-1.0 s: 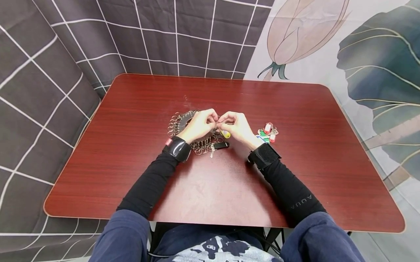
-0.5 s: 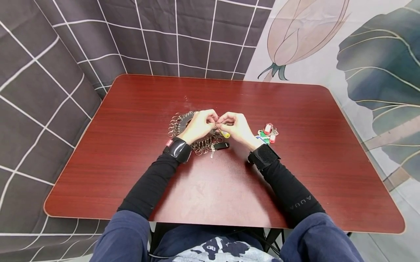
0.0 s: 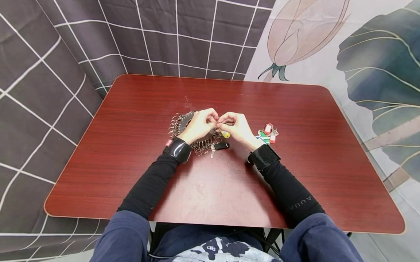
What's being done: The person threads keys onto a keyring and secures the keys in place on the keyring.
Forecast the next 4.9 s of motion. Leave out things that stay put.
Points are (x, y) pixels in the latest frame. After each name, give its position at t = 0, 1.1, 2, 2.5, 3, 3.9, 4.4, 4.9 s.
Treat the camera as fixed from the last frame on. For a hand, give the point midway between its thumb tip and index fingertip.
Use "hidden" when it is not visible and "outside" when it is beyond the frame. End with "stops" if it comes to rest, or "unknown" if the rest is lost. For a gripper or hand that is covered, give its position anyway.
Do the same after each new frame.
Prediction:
key with yellow tag: (225, 134) (232, 127) (233, 127) (231, 137) (236, 138) (236, 138) (236, 138) hidden
key with green tag: hidden (254, 145) (254, 145) (254, 145) (254, 145) (252, 138) (248, 128) (228, 134)
left hand: (218, 122) (218, 122) (219, 123) (224, 126) (221, 138) (220, 138) (221, 138) (221, 132)
right hand: (220, 124) (229, 121) (232, 118) (230, 131) (241, 129) (253, 133) (251, 121) (225, 130)

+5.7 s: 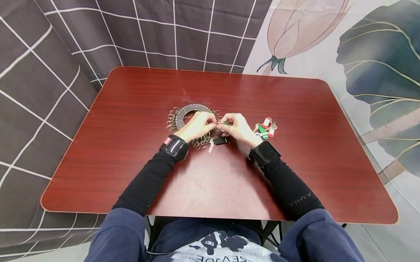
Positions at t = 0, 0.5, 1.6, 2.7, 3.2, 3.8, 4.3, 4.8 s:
key with green tag: (226, 127) (228, 134) (225, 135) (228, 126) (227, 121) stops

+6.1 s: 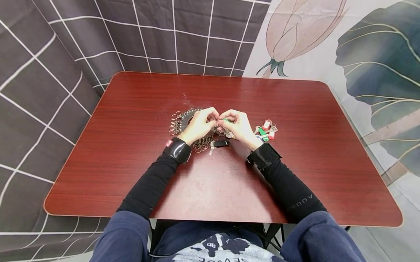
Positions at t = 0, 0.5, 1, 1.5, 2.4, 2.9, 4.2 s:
key with green tag: (226, 122) (226, 121) (228, 121) (229, 122) (233, 117) (231, 128) (226, 141)
left hand: (220, 120) (219, 120) (219, 120) (219, 119) (220, 120) (222, 127) (230, 118)
right hand: (221, 120) (221, 120) (222, 120) (222, 120) (235, 113) (232, 127) (274, 125)

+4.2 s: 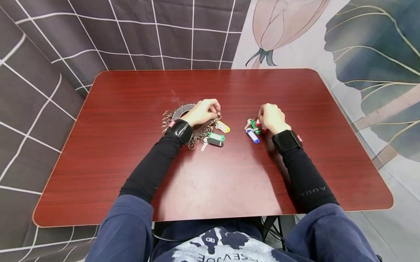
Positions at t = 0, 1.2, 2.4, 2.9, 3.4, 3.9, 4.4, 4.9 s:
key with red tag: (259, 123) (226, 119) (223, 124) (223, 124) (223, 124) (222, 127) stops
right hand: (264, 118) (223, 111) (218, 118) (218, 117) (218, 117) (220, 117) stops

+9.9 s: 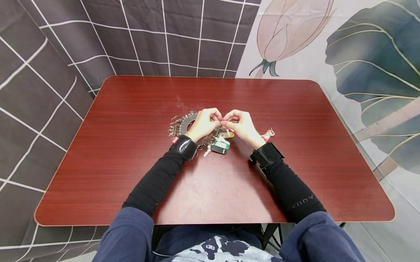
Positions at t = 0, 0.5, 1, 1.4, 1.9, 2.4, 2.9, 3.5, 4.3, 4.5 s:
key with red tag: (230, 129) (231, 129) (231, 128) (231, 128) (234, 123) (237, 119) (238, 119) (236, 133) (236, 142) (236, 142)
right hand: (226, 121) (226, 120) (227, 120) (226, 120) (234, 117) (236, 113) (237, 112) (235, 125) (259, 130) (258, 135)

